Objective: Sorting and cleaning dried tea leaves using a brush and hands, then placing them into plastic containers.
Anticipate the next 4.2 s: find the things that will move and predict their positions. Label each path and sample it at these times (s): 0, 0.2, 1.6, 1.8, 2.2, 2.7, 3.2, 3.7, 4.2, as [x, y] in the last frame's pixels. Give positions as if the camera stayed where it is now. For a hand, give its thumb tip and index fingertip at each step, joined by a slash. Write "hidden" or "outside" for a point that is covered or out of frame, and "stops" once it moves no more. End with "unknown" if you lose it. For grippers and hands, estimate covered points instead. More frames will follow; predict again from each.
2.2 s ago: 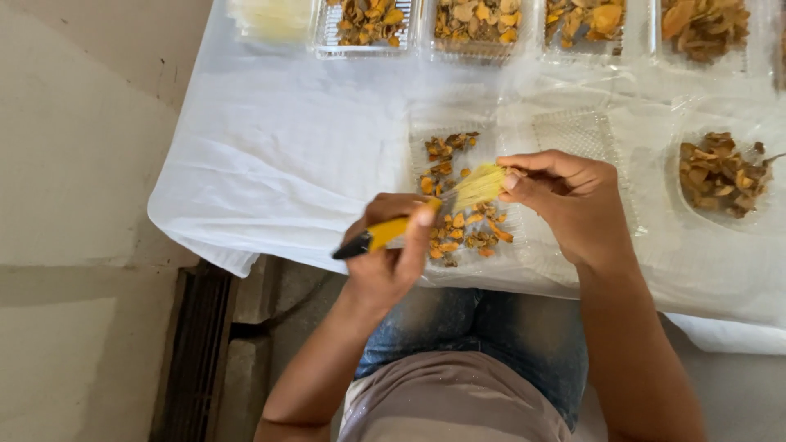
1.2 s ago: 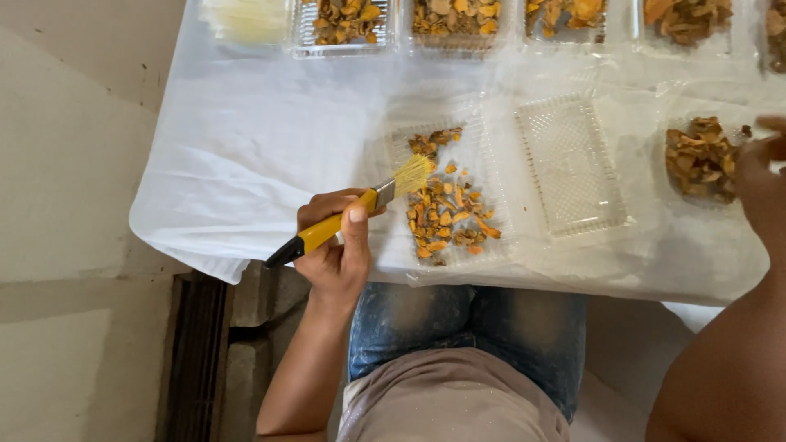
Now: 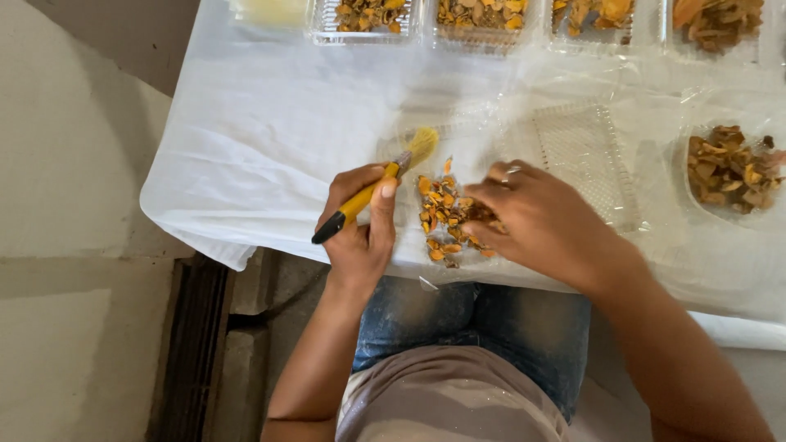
yellow paintbrush with black tip: [378, 187] [378, 190] [392, 208] [388, 208] [374, 210] [380, 207] [438, 223] [406, 230] [376, 211]
pinch of dried leaves: [474, 211] [469, 212] [770, 165] hidden hidden hidden hidden hidden hidden
pinch of dried leaves: hidden hidden hidden hidden [481, 212] [499, 181] [515, 171] [645, 148] hidden
left hand: [388, 189]/[379, 170] [388, 185]/[382, 178] [404, 209]/[396, 199] [398, 207]/[391, 196] [384, 211]/[377, 198] [390, 206]/[389, 203] [440, 226]/[435, 217] [428, 230]/[420, 223] [388, 205]/[381, 200]
right hand: [465, 226]/[465, 190] [467, 218]/[466, 213] outside/[781, 168] [764, 144]/[780, 167] [484, 236]/[482, 204] [505, 186]/[502, 168] [516, 177]/[513, 163] [651, 148]/[662, 140] [629, 170]/[630, 148]

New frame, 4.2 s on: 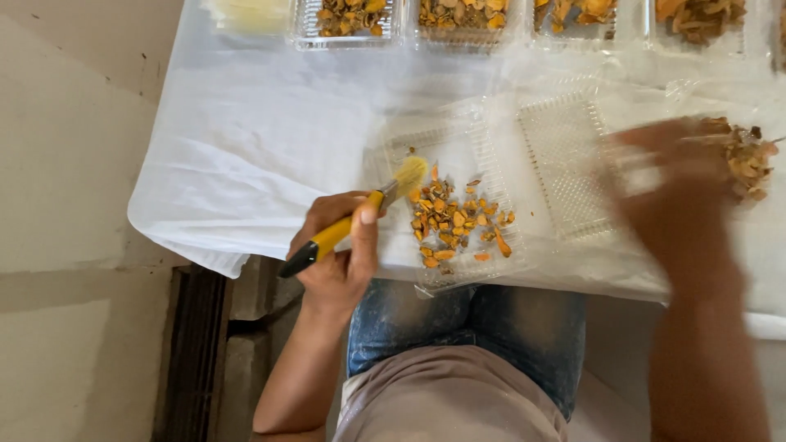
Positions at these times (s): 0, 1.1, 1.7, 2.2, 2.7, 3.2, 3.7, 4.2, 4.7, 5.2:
yellow paintbrush with black tip: [357, 216] [381, 223] [410, 224] [362, 217] [325, 224] [330, 217] [376, 221] [417, 202] [424, 216] [388, 212]
pinch of dried leaves: hidden hidden hidden hidden hidden [431, 221] [489, 166] [500, 158] [497, 150] [756, 148]
left hand: [369, 210]/[363, 205] [390, 215]/[392, 215] [413, 228]/[411, 227] [371, 214]/[364, 205] [328, 220]/[322, 215] [336, 208]/[335, 207] [389, 215]/[384, 213] [429, 195]/[425, 202] [439, 206]/[430, 213] [404, 206]/[403, 201]
right hand: [616, 165]/[617, 142] [498, 181]/[496, 165] [508, 178]/[508, 163] unknown

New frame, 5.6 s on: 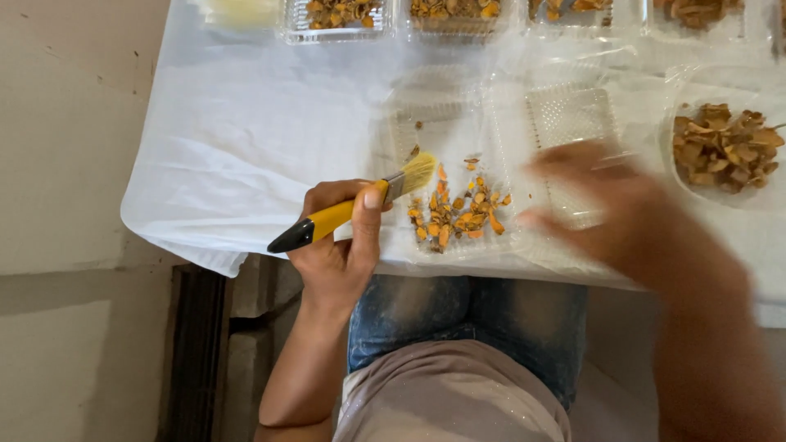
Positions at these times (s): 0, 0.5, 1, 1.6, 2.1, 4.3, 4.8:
yellow paintbrush with black tip: [356, 204] [340, 205] [340, 207] [342, 205] [337, 205] [366, 193] [368, 191]
pinch of dried leaves: hidden [464, 191] [441, 187] [449, 183] [476, 165] hidden hidden
left hand: [373, 198]/[368, 189] [355, 194]/[356, 191] [356, 194]/[356, 195] [358, 195]/[360, 198] [348, 194]/[353, 193] [373, 188]/[373, 184] [380, 190]/[380, 181]
right hand: [549, 213]/[560, 154] [459, 204]/[459, 183] [441, 204]/[443, 175] [458, 208]/[451, 187] [486, 164]/[486, 149] unknown

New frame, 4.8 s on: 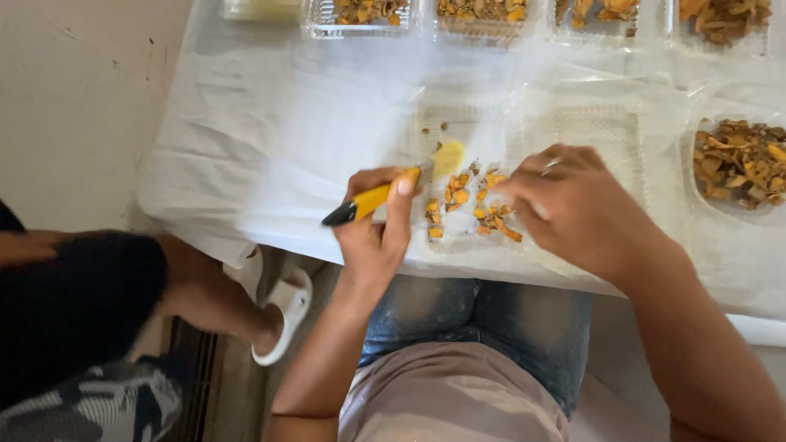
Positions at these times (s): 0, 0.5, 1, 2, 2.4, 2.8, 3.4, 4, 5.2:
yellow paintbrush with black tip: [393, 188] [469, 156] [427, 161] [368, 178] [369, 177] [404, 178] [427, 207] [388, 194] [355, 156]
pinch of dried leaves: hidden hidden hidden [450, 155] [467, 160] [499, 154] [515, 153] [766, 141] hidden
left hand: [406, 187]/[405, 178] [489, 153]/[474, 154] [449, 161]/[445, 169] [379, 168]/[380, 172] [374, 168]/[378, 173] [409, 169]/[410, 168] [442, 201]/[433, 199] [396, 191]/[390, 184] [359, 155]/[369, 145]
right hand: [519, 201]/[512, 202] [553, 194]/[532, 173] [547, 192]/[529, 176] [464, 167]/[466, 167] [476, 164]/[469, 165] [504, 157]/[505, 144] [519, 153]/[519, 139] [752, 131]/[757, 129] [434, 193]/[437, 154]

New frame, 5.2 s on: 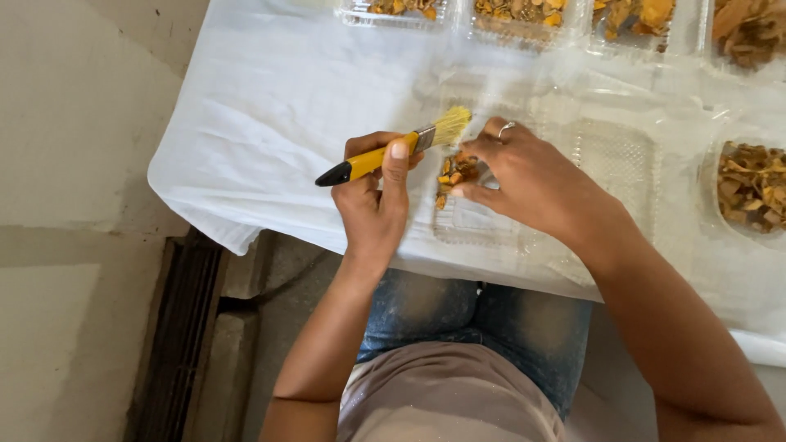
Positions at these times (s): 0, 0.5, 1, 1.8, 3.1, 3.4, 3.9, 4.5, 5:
yellow paintbrush with black tip: [393, 149] [394, 157] [437, 209] [451, 227] [434, 165] [448, 150] [486, 165] [412, 174] [425, 154]
pinch of dried leaves: [459, 169] [487, 162] [550, 154] [558, 167] hidden hidden hidden hidden hidden
left hand: [400, 147]/[407, 139] [398, 155]/[402, 146] [450, 210]/[447, 200] [475, 229]/[466, 211] [450, 167]/[443, 150] [462, 159]/[453, 137] [508, 175]/[507, 152] [426, 182]/[423, 160] [434, 160]/[433, 143]
right hand: [461, 193]/[465, 153] [497, 171]/[493, 164] [553, 159]/[549, 151] [557, 171]/[559, 158] outside [557, 181]/[549, 145] [562, 164]/[535, 133] [477, 242]/[480, 170] [449, 240]/[452, 176]

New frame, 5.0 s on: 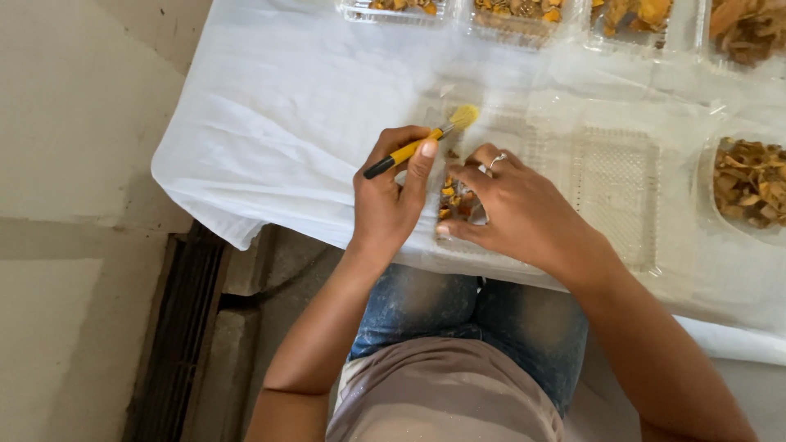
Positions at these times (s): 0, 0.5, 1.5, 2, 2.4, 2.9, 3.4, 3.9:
yellow paintbrush with black tip: [420, 144] [422, 146] [450, 223] [424, 201] [424, 185] [413, 166] [402, 164] [405, 169]
pinch of dried leaves: [458, 199] [452, 206] [549, 155] outside hidden hidden hidden hidden
pinch of dried leaves: hidden hidden hidden hidden [469, 204] [469, 204] [457, 192] [459, 192]
left hand: [428, 149]/[428, 133] [430, 147]/[426, 135] [462, 227]/[460, 214] [434, 205]/[433, 189] [434, 188]/[431, 174] [431, 165]/[422, 155] [414, 161]/[413, 154] [411, 165]/[413, 156]
right hand: [444, 231]/[448, 169] [450, 214]/[453, 212] [561, 160]/[550, 145] [779, 148]/[782, 147] [744, 167]/[773, 160] [482, 195]/[475, 189] [458, 217]/[461, 173] [461, 197]/[462, 198]

